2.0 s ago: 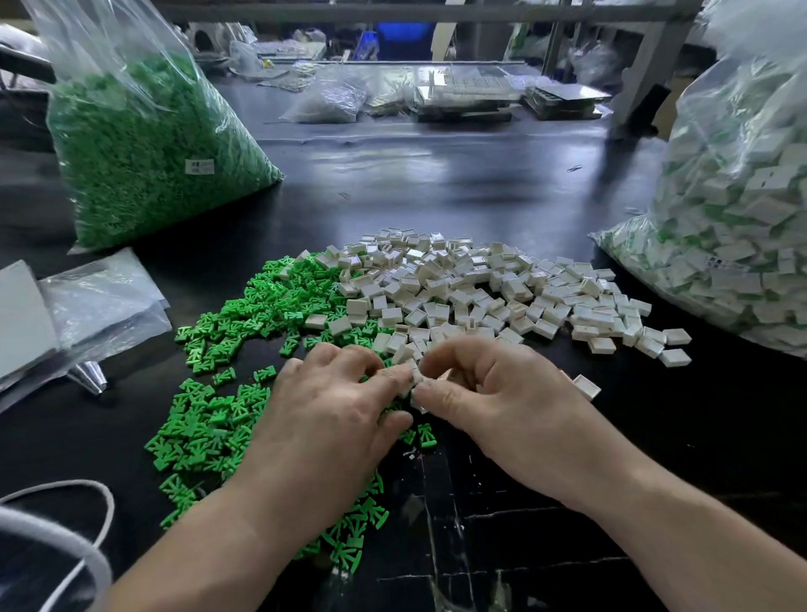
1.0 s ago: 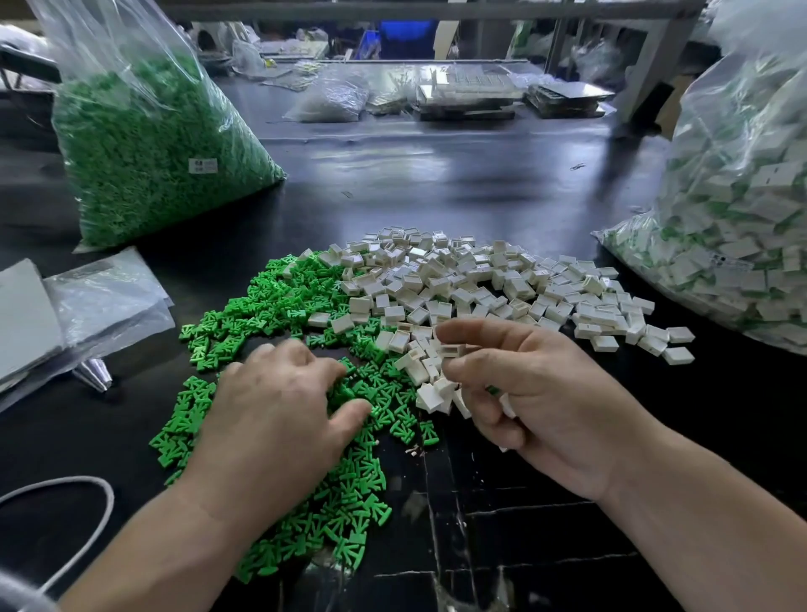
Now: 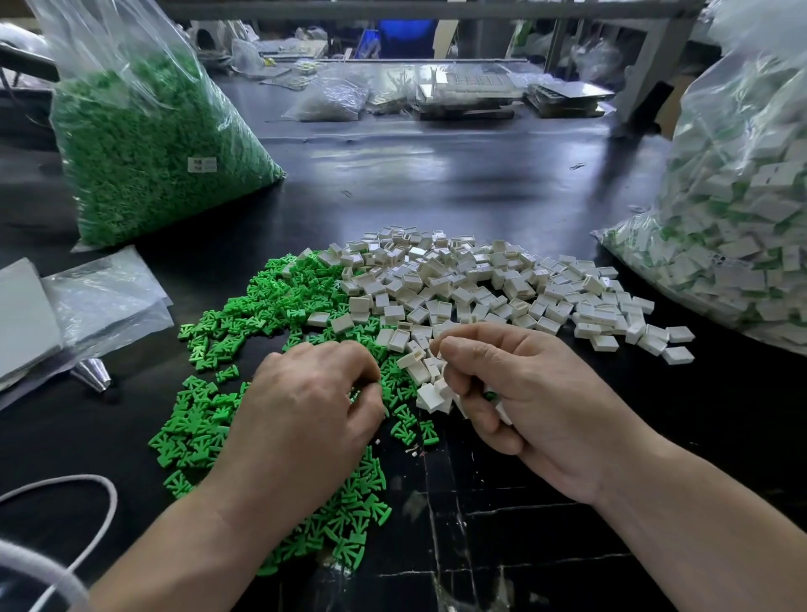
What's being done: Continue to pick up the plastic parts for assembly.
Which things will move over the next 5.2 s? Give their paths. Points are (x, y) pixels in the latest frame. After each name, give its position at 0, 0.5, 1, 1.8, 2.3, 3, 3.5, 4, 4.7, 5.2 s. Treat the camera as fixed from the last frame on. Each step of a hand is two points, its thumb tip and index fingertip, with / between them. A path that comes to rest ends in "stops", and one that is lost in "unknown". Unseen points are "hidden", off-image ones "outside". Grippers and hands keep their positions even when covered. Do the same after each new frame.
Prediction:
white plastic housing: (430, 365) (419, 372) (418, 373) (408, 384) (402, 374) (410, 363) (416, 356) (443, 384) hidden hidden
green plastic clip: hidden (409, 370) (413, 378) (399, 382) hidden hidden hidden (426, 383) hidden hidden
handful of assembled white and green parts: (502, 409) hidden hidden hidden hidden hidden hidden (477, 425) (504, 398) (483, 430)
left hand: (382, 387)/(380, 391) (396, 371)/(413, 366) (408, 371)/(419, 367) (402, 356)/(435, 364) (402, 354)/(430, 351) (413, 374)/(429, 355) (401, 361)/(418, 349) (415, 381)/(422, 381) (430, 383)/(432, 344) (452, 400)/(430, 365)
right hand: (438, 352)/(433, 367) (419, 369)/(409, 386) (421, 367)/(421, 391) (415, 382)/(390, 398) (410, 367)/(381, 388) (401, 368)/(399, 413) (415, 350)/(409, 392) (434, 375)/(438, 400) (446, 355)/(443, 344) (416, 384)/(409, 388)

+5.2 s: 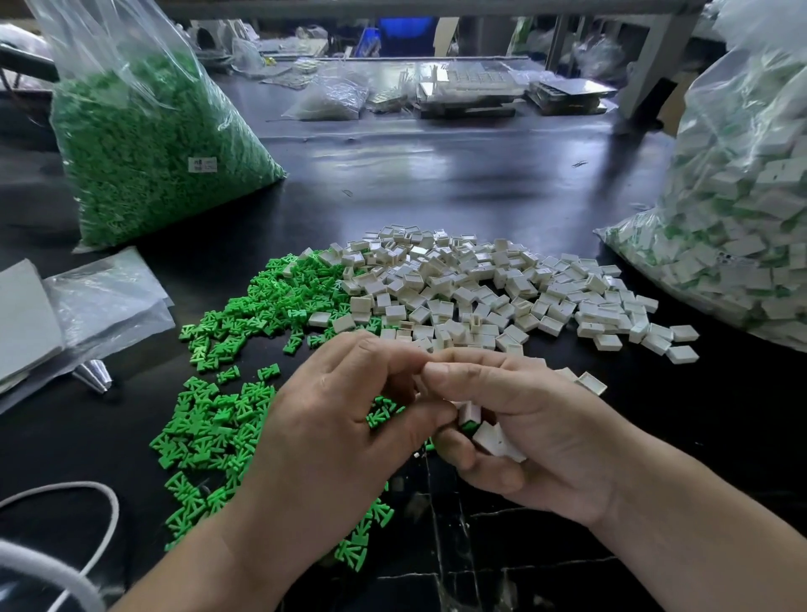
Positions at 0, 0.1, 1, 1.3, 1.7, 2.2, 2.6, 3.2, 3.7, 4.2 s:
white plastic housing: (422, 384) (435, 379) (442, 356) (441, 358) (434, 360) (429, 362) (420, 375) stops
green plastic clip: hidden hidden hidden hidden hidden (362, 339) (409, 374) (410, 366) (410, 371) (414, 372)
handful of assembled white and green parts: (487, 432) (494, 425) (495, 404) (493, 407) (494, 410) (488, 414) hidden hidden hidden hidden
left hand: (455, 401)/(433, 365) (449, 395)/(427, 351) (395, 398)/(385, 385) (383, 386)/(376, 394) (351, 340)/(362, 339) (351, 336)/(353, 330) (402, 364)/(404, 365) (392, 363)/(405, 358) (413, 360)/(447, 344) (414, 367)/(447, 346)
right hand: (419, 385)/(411, 389) (428, 369)/(428, 385) (438, 356)/(444, 371) (436, 357)/(446, 372) (431, 361)/(433, 371) (426, 362)/(429, 380) (417, 373)/(422, 394) (425, 363)/(428, 386) (427, 367)/(438, 396) (430, 362)/(411, 376)

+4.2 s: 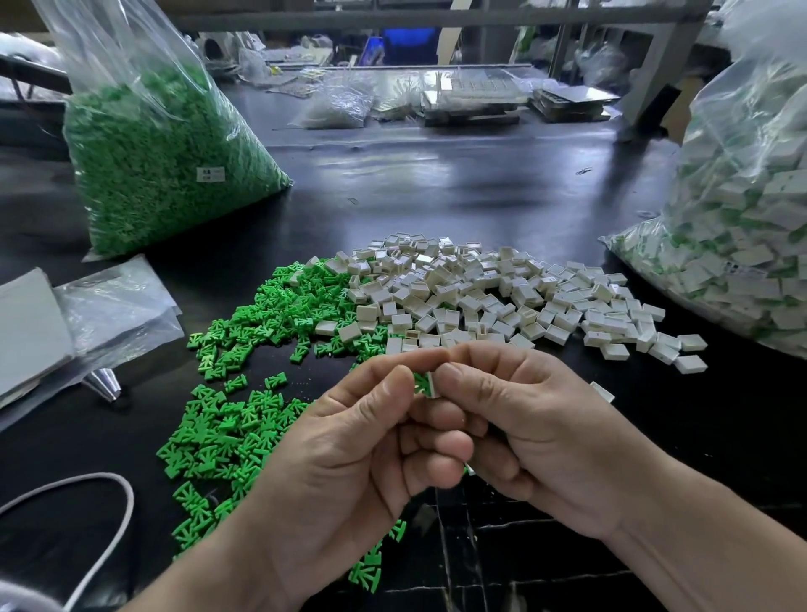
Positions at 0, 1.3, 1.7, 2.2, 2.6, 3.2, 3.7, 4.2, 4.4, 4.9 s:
white plastic housing: (431, 385) (427, 368) (444, 388) (439, 394) (427, 410) (421, 412) (454, 378) hidden hidden hidden
green plastic clip: (422, 384) hidden (429, 378) (425, 387) (417, 408) (429, 391) (439, 378) hidden hidden hidden
white plastic housing: (439, 424) (439, 424) (439, 424) (439, 424) (439, 424) (439, 424) (439, 424) (439, 424) (433, 423) (439, 400)
handful of assembled white and green parts: hidden hidden (493, 439) (497, 440) (496, 435) (495, 428) (494, 423) (513, 390) (512, 397) (498, 438)
left hand: (422, 380)/(455, 358) (432, 372)/(449, 356) (435, 388)/(434, 371) (434, 404)/(421, 370) (422, 422)/(420, 343) (408, 420)/(412, 337) (423, 405)/(408, 322) (451, 436)/(431, 413) (445, 423)/(425, 419) (447, 409)/(426, 398)
right hand: (438, 374)/(419, 388) (428, 364)/(418, 408) (433, 374)/(449, 401) (430, 380)/(451, 414) (421, 393)/(445, 427) (411, 387)/(444, 435) (442, 376)/(448, 383) (474, 345)/(475, 348) (469, 376)/(464, 346) (432, 380)/(432, 411)

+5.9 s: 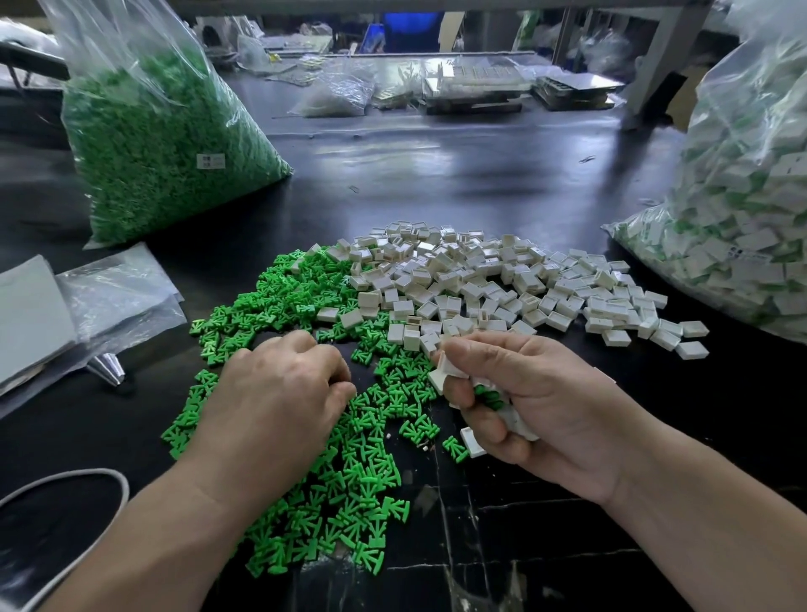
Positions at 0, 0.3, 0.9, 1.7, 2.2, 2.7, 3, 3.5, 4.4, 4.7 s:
white plastic housing: (451, 365) (447, 359) (436, 358) (424, 364) (428, 362) (427, 362) (429, 371) (429, 373) (438, 360) (441, 357)
green plastic clip: hidden hidden (401, 367) (408, 364) (413, 362) (413, 363) (420, 372) hidden hidden (427, 353)
handful of assembled white and green parts: (502, 408) (502, 405) (499, 412) hidden hidden hidden (496, 425) (496, 429) (491, 406) (490, 398)
left hand: (361, 372)/(350, 372) (382, 390)/(375, 388) (395, 361)/(403, 349) (409, 364)/(412, 368) (400, 358)/(405, 361) (401, 349)/(413, 359) (421, 351)/(474, 348) (432, 358)/(470, 347) (425, 350)/(460, 347) (427, 371)/(434, 353)
right hand: (444, 354)/(439, 368) (443, 362)/(437, 361) (436, 362)/(433, 373) (433, 364)/(433, 386) (436, 360)/(440, 385) (442, 358)/(436, 385) (434, 364)/(399, 364) (433, 365)/(395, 374) (425, 359)/(391, 375) (437, 349)/(451, 384)

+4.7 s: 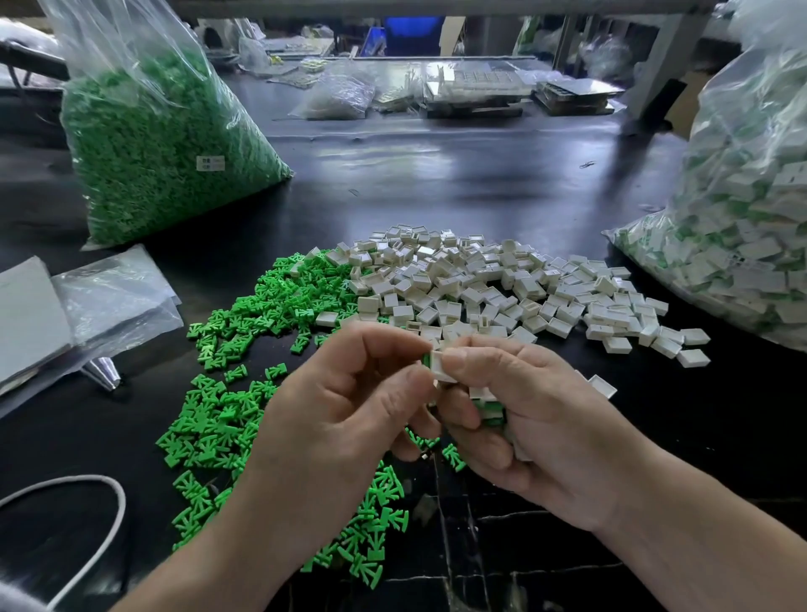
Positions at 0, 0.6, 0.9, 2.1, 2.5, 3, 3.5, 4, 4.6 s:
white plastic housing: hidden hidden hidden (452, 364) (445, 376) (447, 363) (437, 374) (434, 377) (423, 378)
green plastic clip: hidden hidden hidden (413, 357) (413, 357) (415, 353) (425, 367) (422, 378) (409, 377)
handful of assembled white and green parts: (492, 408) (557, 348) (514, 379) (518, 405) (507, 421) (506, 425) (496, 432) (501, 433) (488, 435)
left hand: (428, 380)/(435, 361) (436, 412)/(420, 366) (416, 422)/(409, 408) (423, 375)/(422, 355) (408, 365)/(418, 351) (411, 368)/(415, 340) (419, 379)/(429, 362) (412, 360)/(449, 359) (412, 345)/(451, 354)
right hand: (438, 357)/(452, 392) (536, 294)/(508, 282) (474, 347)/(465, 337) (455, 357)/(460, 353) (441, 387)/(429, 376) (436, 388)/(416, 374) (429, 387)/(419, 393) (437, 376)/(436, 413) (428, 377)/(423, 420)

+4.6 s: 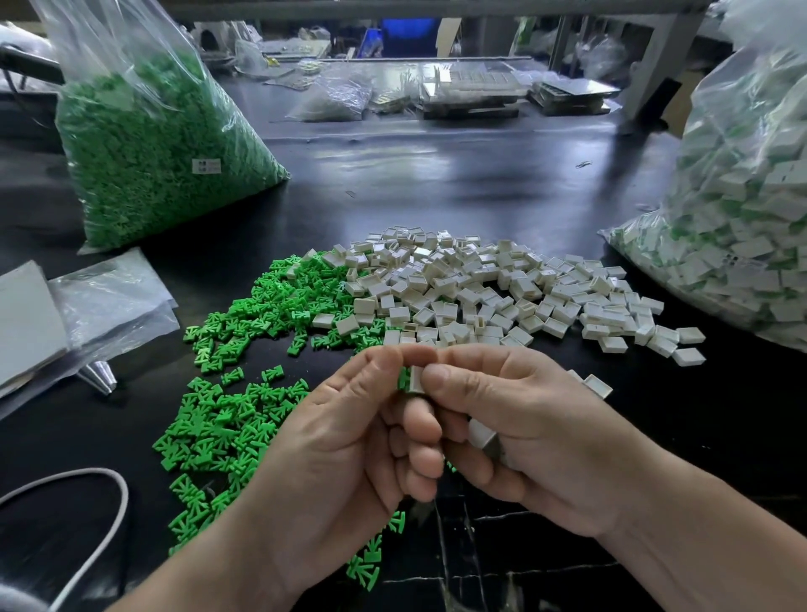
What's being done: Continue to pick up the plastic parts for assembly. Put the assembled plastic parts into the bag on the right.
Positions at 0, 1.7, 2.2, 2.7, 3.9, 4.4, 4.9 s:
white plastic housing: hidden hidden hidden hidden (487, 363) (466, 365) (447, 361)

